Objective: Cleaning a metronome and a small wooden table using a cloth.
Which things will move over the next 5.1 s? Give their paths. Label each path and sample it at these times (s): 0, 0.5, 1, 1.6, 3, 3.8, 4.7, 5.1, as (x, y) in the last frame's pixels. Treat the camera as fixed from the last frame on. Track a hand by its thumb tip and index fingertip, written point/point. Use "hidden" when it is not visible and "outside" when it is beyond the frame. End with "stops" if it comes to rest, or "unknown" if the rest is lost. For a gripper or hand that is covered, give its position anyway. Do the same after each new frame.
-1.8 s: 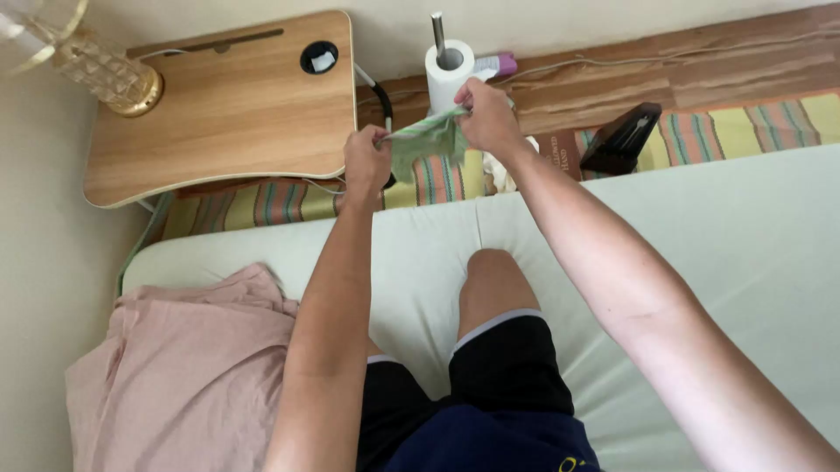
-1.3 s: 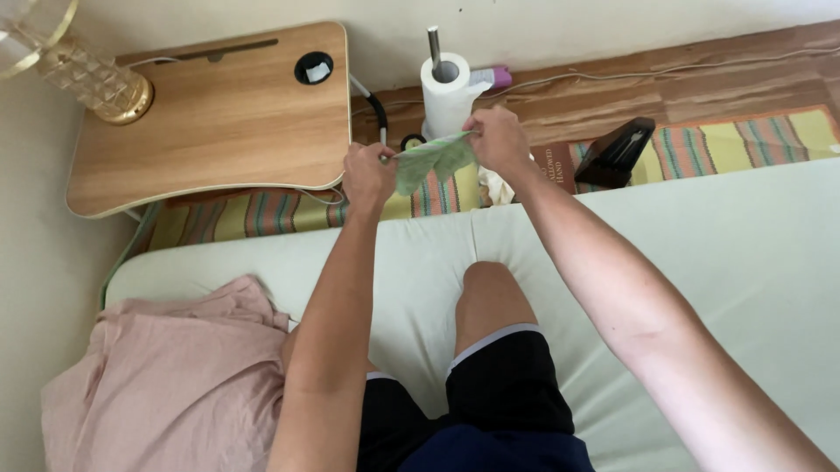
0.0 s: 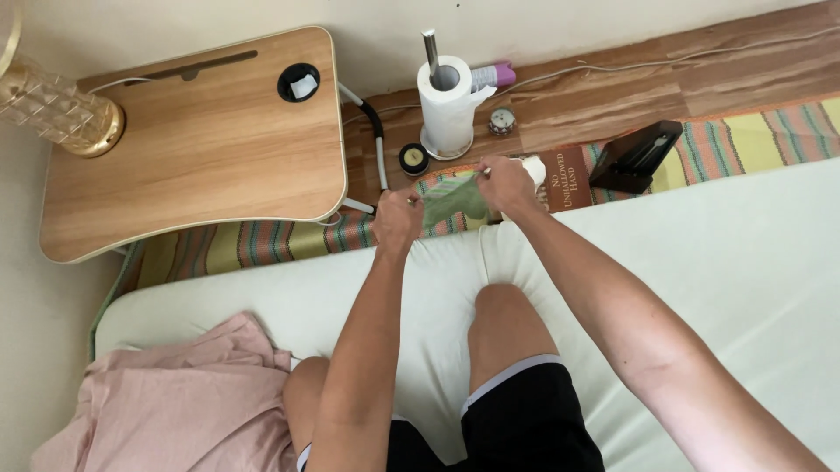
green striped cloth: (454, 201) (452, 202) (469, 173) (607, 151) (624, 162) (619, 167) (602, 126) (522, 110)
dark wooden metronome: (633, 160) (633, 160) (633, 160) (633, 160) (633, 160) (633, 160) (604, 156) (538, 156)
left hand: (420, 202)/(417, 200) (419, 203)/(416, 200) (435, 161)/(433, 162) (579, 141)/(574, 131) (572, 194)/(573, 192) (573, 193)/(574, 193) (551, 172)/(532, 185) (479, 154)/(491, 164)
right hand: (478, 178)/(478, 172) (484, 181)/(483, 177) (500, 156)/(507, 158) (639, 127)/(632, 135) (636, 157)/(646, 158) (649, 171)/(624, 153) (633, 125)/(623, 120) (547, 101)/(537, 105)

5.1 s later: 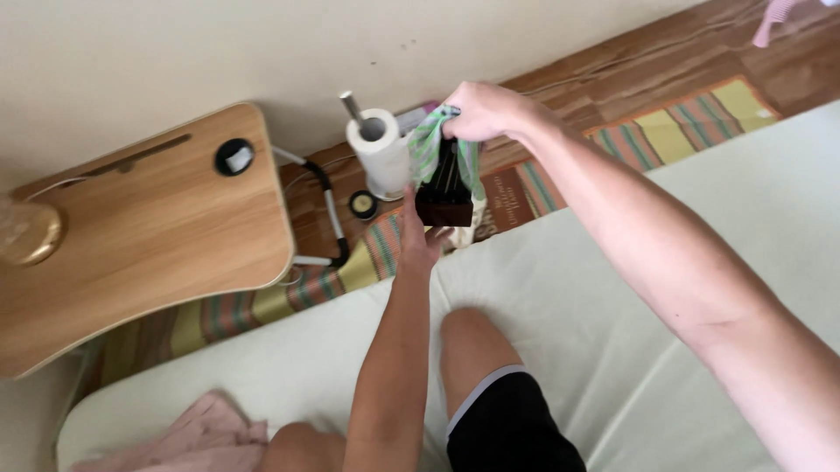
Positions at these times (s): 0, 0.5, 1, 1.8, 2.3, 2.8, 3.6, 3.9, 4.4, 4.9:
green striped cloth: (429, 144) (376, 180) (316, 228) (324, 286) (344, 263) (252, 349) (252, 237) (244, 243) (326, 217) (267, 255)
dark wooden metronome: (446, 187) (384, 223) (341, 245) (345, 289) (329, 302) (295, 287) (326, 279) (320, 271) (307, 252) (289, 222)
left hand: (406, 187)/(423, 193) (343, 229)/(366, 217) (284, 261)/(309, 241) (291, 316)/(326, 288) (270, 331)/(307, 293) (232, 310)/(263, 273) (260, 252)/(295, 240) (243, 244)/(275, 224) (236, 247)/(267, 214) (232, 253)/(253, 218)
right hand: (449, 133)/(443, 138) (382, 152)/(370, 164) (335, 221)/(322, 230) (343, 277)/(330, 282) (367, 245)/(349, 240) (281, 385)/(247, 368) (265, 255)/(260, 243) (257, 266)/(236, 246) (331, 190)/(325, 204) (251, 315)/(259, 275)

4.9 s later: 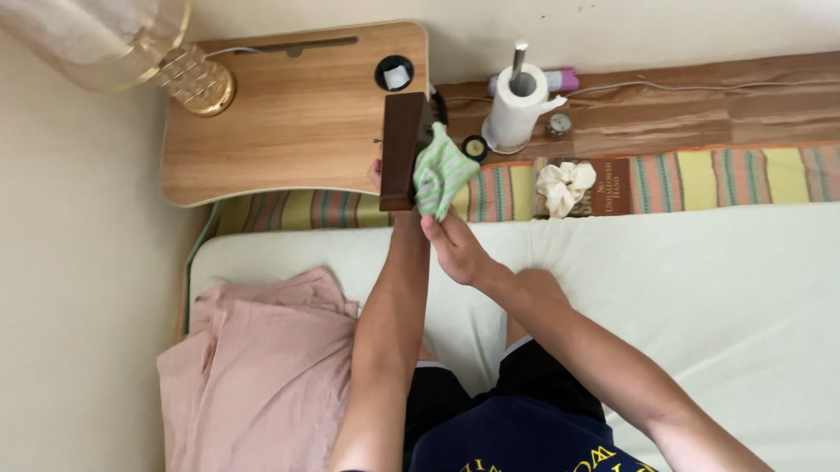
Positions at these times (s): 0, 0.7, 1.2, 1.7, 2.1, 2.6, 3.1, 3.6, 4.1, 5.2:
green striped cloth: (442, 172) (384, 184) (391, 193) (378, 187) (382, 165) (386, 85) (407, 59) (415, 62) (416, 64) outside
dark wooden metronome: (406, 148) (408, 199) (424, 201) (417, 207) (400, 198) (383, 162) (357, 125) (321, 106) (324, 120) (310, 98)
left hand: (370, 162)/(396, 135) (371, 160)/(402, 143) (371, 168)/(401, 154) (375, 168)/(399, 156) (348, 176)/(383, 153) (342, 135)/(379, 122) (310, 88)/(367, 77) (299, 67)/(333, 67) (284, 84)/(336, 69) (282, 55)/(333, 31)
right hand: (426, 219)/(419, 188) (397, 169)/(378, 173) (411, 184)/(402, 180) (389, 177)/(381, 156) (412, 140)/(417, 142) (391, 98)/(396, 79) (390, 34)/(391, 40) (431, 36)/(413, 43) (437, 34)/(402, 40) (326, 29)/(326, 54)

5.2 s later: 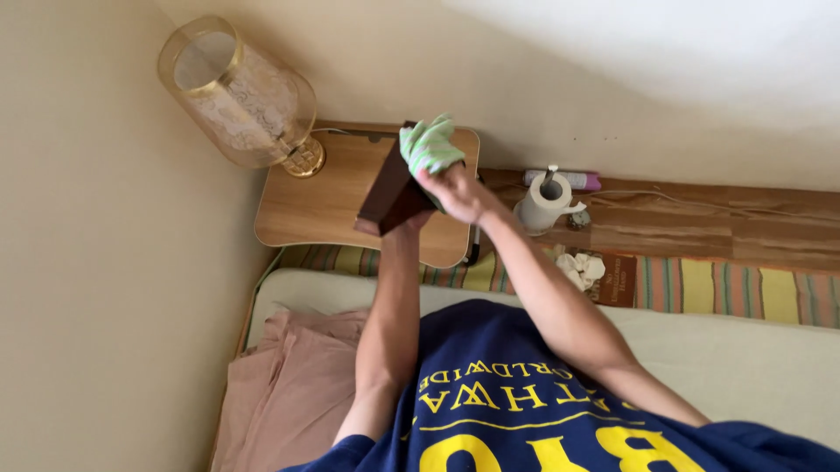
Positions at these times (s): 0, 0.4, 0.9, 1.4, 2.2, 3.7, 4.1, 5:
green striped cloth: (430, 146) (455, 146) (432, 151) (449, 140) (495, 103) (498, 173) (503, 112) (457, 122)
dark wooden metronome: (398, 187) (414, 186) (408, 207) (415, 142) (454, 125) (431, 177) (429, 148) (415, 127)
left hand: (386, 161)/(420, 151) (379, 179)/(407, 165) (391, 176)/(419, 159) (382, 133)/(411, 123) (426, 89)/(413, 80) (411, 133)/(446, 133) (403, 122)/(444, 116) (399, 127)/(439, 97)
right hand: (421, 170)/(414, 167) (448, 146)/(444, 160) (427, 164)/(423, 172) (465, 153)/(448, 174) (504, 112)/(480, 113) (488, 113)/(470, 123) (498, 109)/(481, 100) (455, 146)/(439, 145)

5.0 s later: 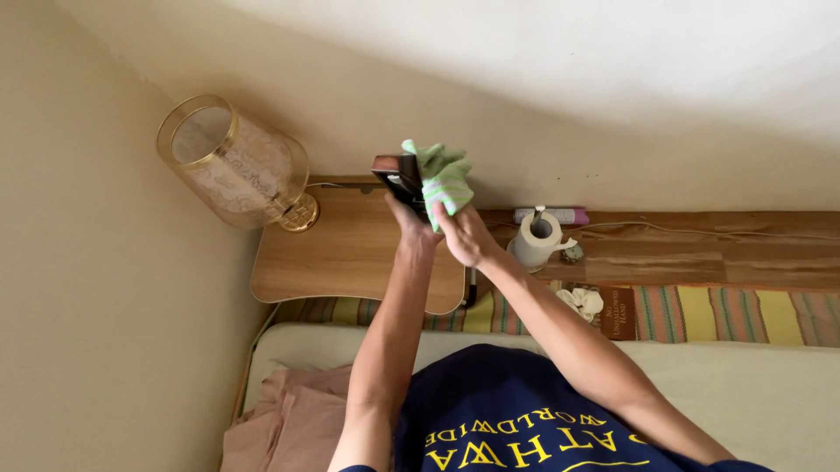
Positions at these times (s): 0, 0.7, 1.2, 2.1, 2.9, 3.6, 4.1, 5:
green striped cloth: (444, 180) (461, 170) (436, 163) (433, 181) (438, 176) (454, 210) (461, 197) (481, 194)
dark wooden metronome: (404, 182) (426, 180) (430, 204) (445, 222) (422, 224) (415, 206) (408, 203) (431, 204)
left hand: (389, 183)/(426, 154) (396, 185)/(426, 173) (397, 190)/(428, 189) (407, 187)/(416, 190) (396, 197)/(441, 198) (381, 220)/(402, 201) (380, 219)/(399, 201) (386, 224)/(414, 216)
right hand: (443, 204)/(428, 200) (463, 172)/(451, 184) (456, 161)/(442, 191) (448, 184)/(444, 188) (474, 176)/(467, 200) (454, 210)/(434, 213) (417, 214)/(441, 220) (468, 165)/(477, 162)

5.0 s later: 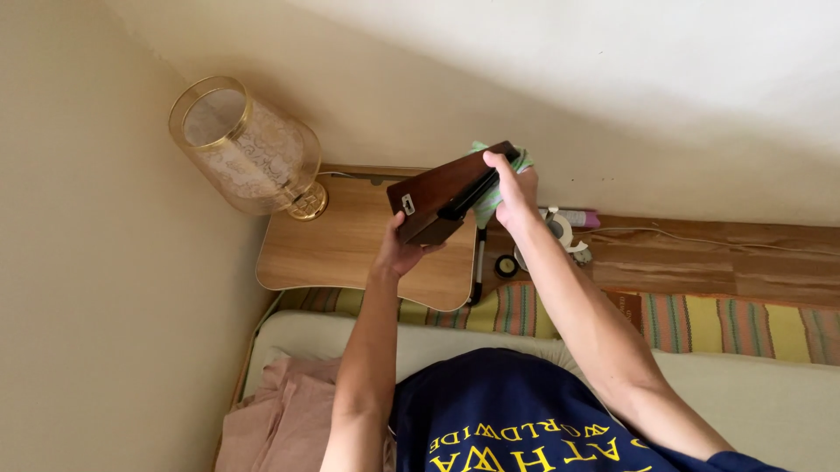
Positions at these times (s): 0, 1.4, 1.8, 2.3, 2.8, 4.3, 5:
green striped cloth: (499, 186) (473, 192) (449, 173) (484, 88) (480, 159) (464, 162) (463, 157)
dark wooden metronome: (446, 194) (439, 140) (439, 129) (435, 171) (441, 156) (435, 167) (437, 169)
left hand: (399, 212)/(428, 206) (408, 183)/(440, 170) (420, 183)/(447, 177) (412, 205)/(432, 188) (402, 194)/(440, 177) (404, 204)/(442, 188) (405, 206)/(443, 191)
right hand: (488, 156)/(497, 154) (451, 210)/(444, 204) (432, 209)/(432, 189) (477, 110)/(477, 129) (480, 157)/(470, 153) (472, 175)/(461, 164) (469, 175)/(455, 159)

